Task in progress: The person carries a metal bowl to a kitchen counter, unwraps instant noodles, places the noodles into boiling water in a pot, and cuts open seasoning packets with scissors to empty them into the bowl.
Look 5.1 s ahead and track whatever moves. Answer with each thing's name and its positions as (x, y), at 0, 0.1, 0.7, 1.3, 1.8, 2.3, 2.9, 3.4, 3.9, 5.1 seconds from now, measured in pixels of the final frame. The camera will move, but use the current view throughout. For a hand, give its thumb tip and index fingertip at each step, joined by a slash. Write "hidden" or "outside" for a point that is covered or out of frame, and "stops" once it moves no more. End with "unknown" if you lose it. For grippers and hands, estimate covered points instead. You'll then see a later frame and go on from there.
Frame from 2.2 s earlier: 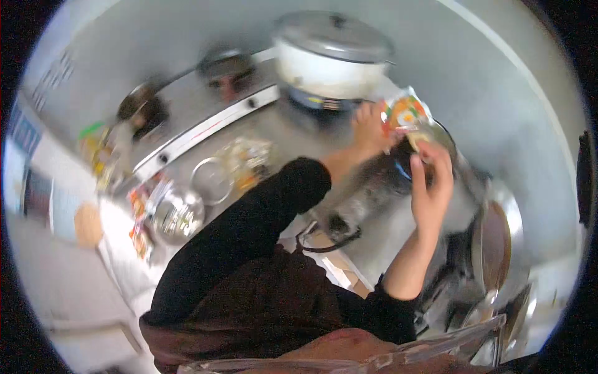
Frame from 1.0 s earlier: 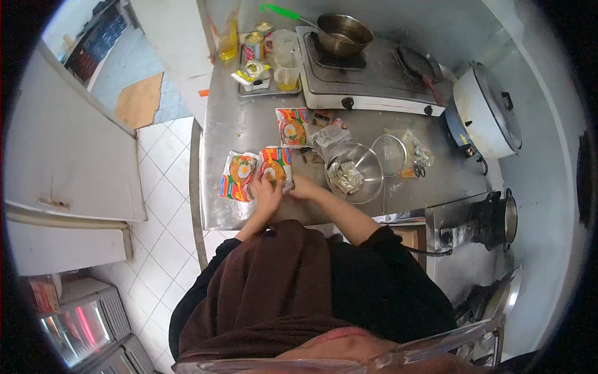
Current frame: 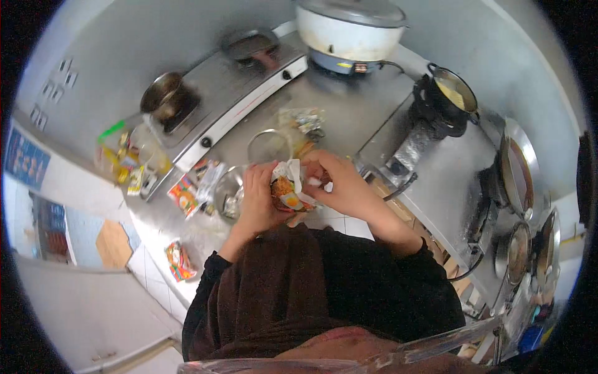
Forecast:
colorful instant noodle packet: (290, 187) (329, 172) (465, 79) (467, 71) (467, 60) (462, 47) (468, 66) (460, 60) (455, 49) (279, 82)
yellow noodle block: hidden (325, 180) hidden hidden hidden hidden hidden (475, 73) (464, 92) hidden
left hand: (296, 208)/(275, 163) (324, 195)/(305, 149) (443, 91)/(460, 60) (450, 74)/(460, 51) (455, 68)/(460, 45) (461, 61)/(451, 45) (462, 72)/(472, 50) (453, 66)/(461, 44) (464, 55)/(455, 49) (179, 230)/(170, 227)
right hand: (309, 186)/(309, 166) (345, 166)/(347, 149) (462, 89)/(461, 83) (475, 75)/(471, 73) (478, 68)/(475, 62) (481, 65)/(483, 66) (481, 71)/(479, 66) (481, 75)/(481, 75) (472, 67)/(465, 73) (295, 74)/(292, 74)

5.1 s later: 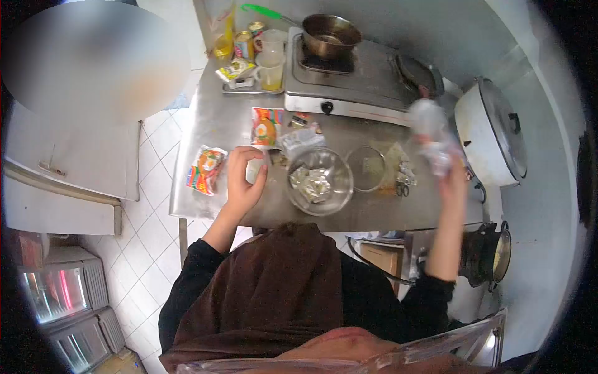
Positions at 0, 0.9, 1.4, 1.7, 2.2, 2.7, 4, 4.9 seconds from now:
colorful instant noodle packet: (431, 136) (250, 166) (249, 173) stops
colorful instant noodle packet: (267, 126) (261, 112) (382, 160) (471, 210) (527, 222) (529, 223) (400, 197) (107, 208)
yellow noodle block: hidden hidden hidden (476, 229) (528, 257) (496, 269) hidden hidden
left hand: (263, 167)/(260, 158) (222, 142)/(237, 144) (374, 128)/(390, 142) (493, 197)/(492, 203) (538, 218)/(535, 217) (542, 224)/(537, 214) (399, 191)/(420, 199) (107, 211)/(111, 207)
right hand: (457, 155)/(452, 148) (270, 99)/(269, 97) (400, 180)/(408, 170) (479, 241)/(495, 232) (525, 265)/(531, 263) (508, 269)/(508, 266) (461, 243)/(461, 241) (145, 128)/(145, 123)

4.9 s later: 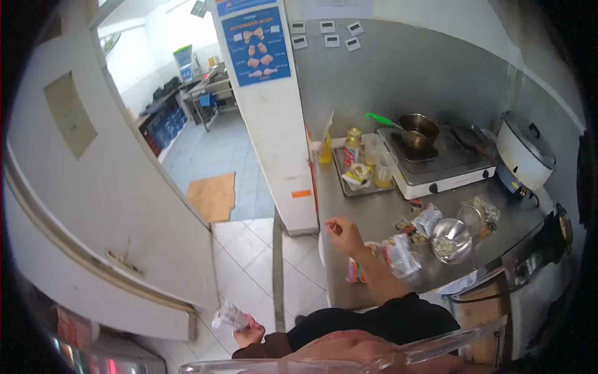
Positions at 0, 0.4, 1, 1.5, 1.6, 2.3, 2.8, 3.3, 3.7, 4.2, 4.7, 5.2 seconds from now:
colorful instant noodle packet: (230, 317) (208, 277) (211, 219) (230, 183) (231, 181) (262, 183) (332, 213) (379, 221) (377, 223) stops
left hand: (236, 321)/(243, 316) (211, 275)/(218, 273) (209, 216)/(216, 218) (237, 175)/(243, 178) (241, 172)/(246, 176) (261, 171)/(269, 175) (309, 215)/(314, 219) (393, 236)/(393, 237) (460, 270)/(458, 264) (444, 243)/(444, 239) (435, 261)/(433, 257) (450, 255)/(451, 253)
right hand: (328, 228)/(327, 223) (318, 129)/(320, 121) (343, 79)/(346, 62) (348, 62)/(348, 49) (349, 62)/(348, 49) (286, 163)/(290, 153) (299, 261)/(313, 254) outside outside (487, 300)/(489, 291) (451, 243)/(454, 239) (457, 253)/(457, 250)

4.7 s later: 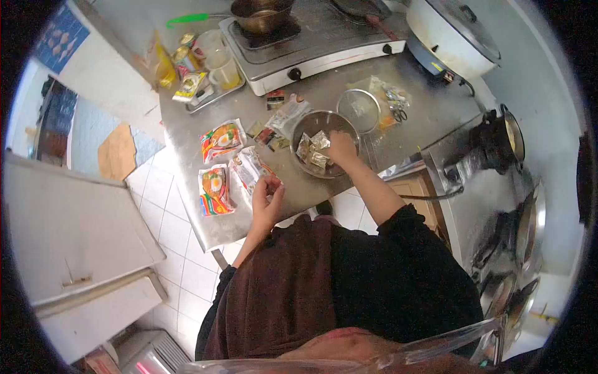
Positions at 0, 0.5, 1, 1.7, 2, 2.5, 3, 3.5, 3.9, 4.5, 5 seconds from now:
silver seasoning sachet: (320, 142) (322, 147) (320, 152) (324, 151) (325, 150) (346, 137) (387, 221) (384, 216) (385, 206) (354, 155) (325, 147)
left hand: (282, 187)/(278, 182) (320, 167)/(322, 163) (314, 161)/(315, 160) (318, 162)/(320, 162) (315, 164)/(314, 164) (337, 157)/(338, 151) (386, 205)/(388, 200) (376, 198)/(377, 193) (326, 149)/(326, 144) (318, 151)/(318, 142) (318, 153)/(319, 147)
right hand: (326, 146)/(331, 139) (332, 162)/(334, 156) (335, 142)/(336, 139) (337, 135)/(337, 135) (336, 139)/(336, 137) (354, 154)/(363, 143) (391, 233)/(396, 230) (387, 227)/(391, 225) (386, 217)/(389, 212) (361, 150)/(363, 150) (339, 138)/(340, 138)

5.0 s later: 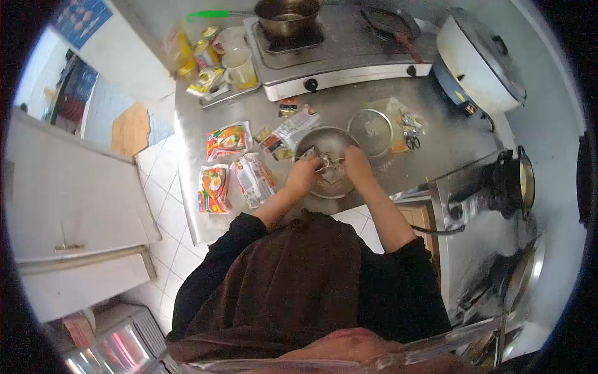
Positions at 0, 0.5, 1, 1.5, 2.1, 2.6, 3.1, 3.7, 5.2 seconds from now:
silver seasoning sachet: (331, 164) (332, 166) (257, 139) (264, 134) stops
silver seasoning sachet: hidden hidden (313, 161) (320, 168) (327, 157) (330, 159) (334, 161) (336, 162) (325, 157)
left hand: (320, 171)/(322, 166) (314, 168)/(316, 162) (255, 147)/(244, 138) (287, 160)/(285, 152) (310, 159)/(312, 152) (324, 156)/(323, 153) (330, 164)/(329, 160) (329, 169)/(328, 166) (325, 177)/(322, 175)
right hand: (345, 158)/(346, 158) (341, 158)/(343, 155) (321, 156)/(326, 151) (326, 167)/(334, 162) (338, 156)/(337, 152) (342, 157)/(340, 152) (345, 160)/(346, 158) (347, 165)/(347, 164) (341, 174)/(341, 172)

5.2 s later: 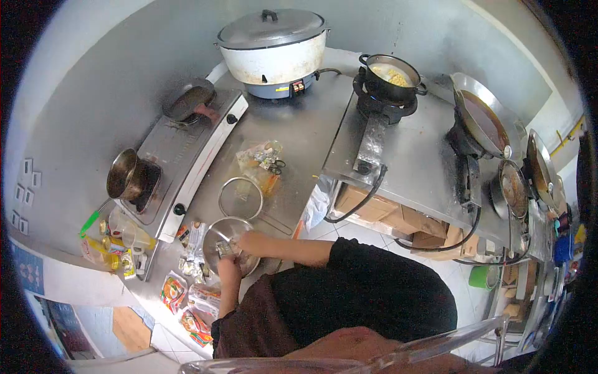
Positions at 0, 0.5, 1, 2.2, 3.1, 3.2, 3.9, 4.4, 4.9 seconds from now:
left hand: (239, 259)/(237, 260) (239, 260)/(240, 258) (239, 257)/(239, 257) (218, 262)/(215, 266) (226, 263)/(221, 256) (227, 260)/(224, 255) (229, 260)/(227, 260) (231, 262)/(229, 263) (235, 266)/(233, 266)
right hand: (243, 249)/(244, 247) (243, 254)/(242, 250) (246, 251)/(249, 249) (232, 258)/(226, 244) (232, 248)/(226, 247) (234, 250)/(230, 247) (234, 254)/(235, 252) (238, 258)/(236, 253) (241, 264)/(240, 258)

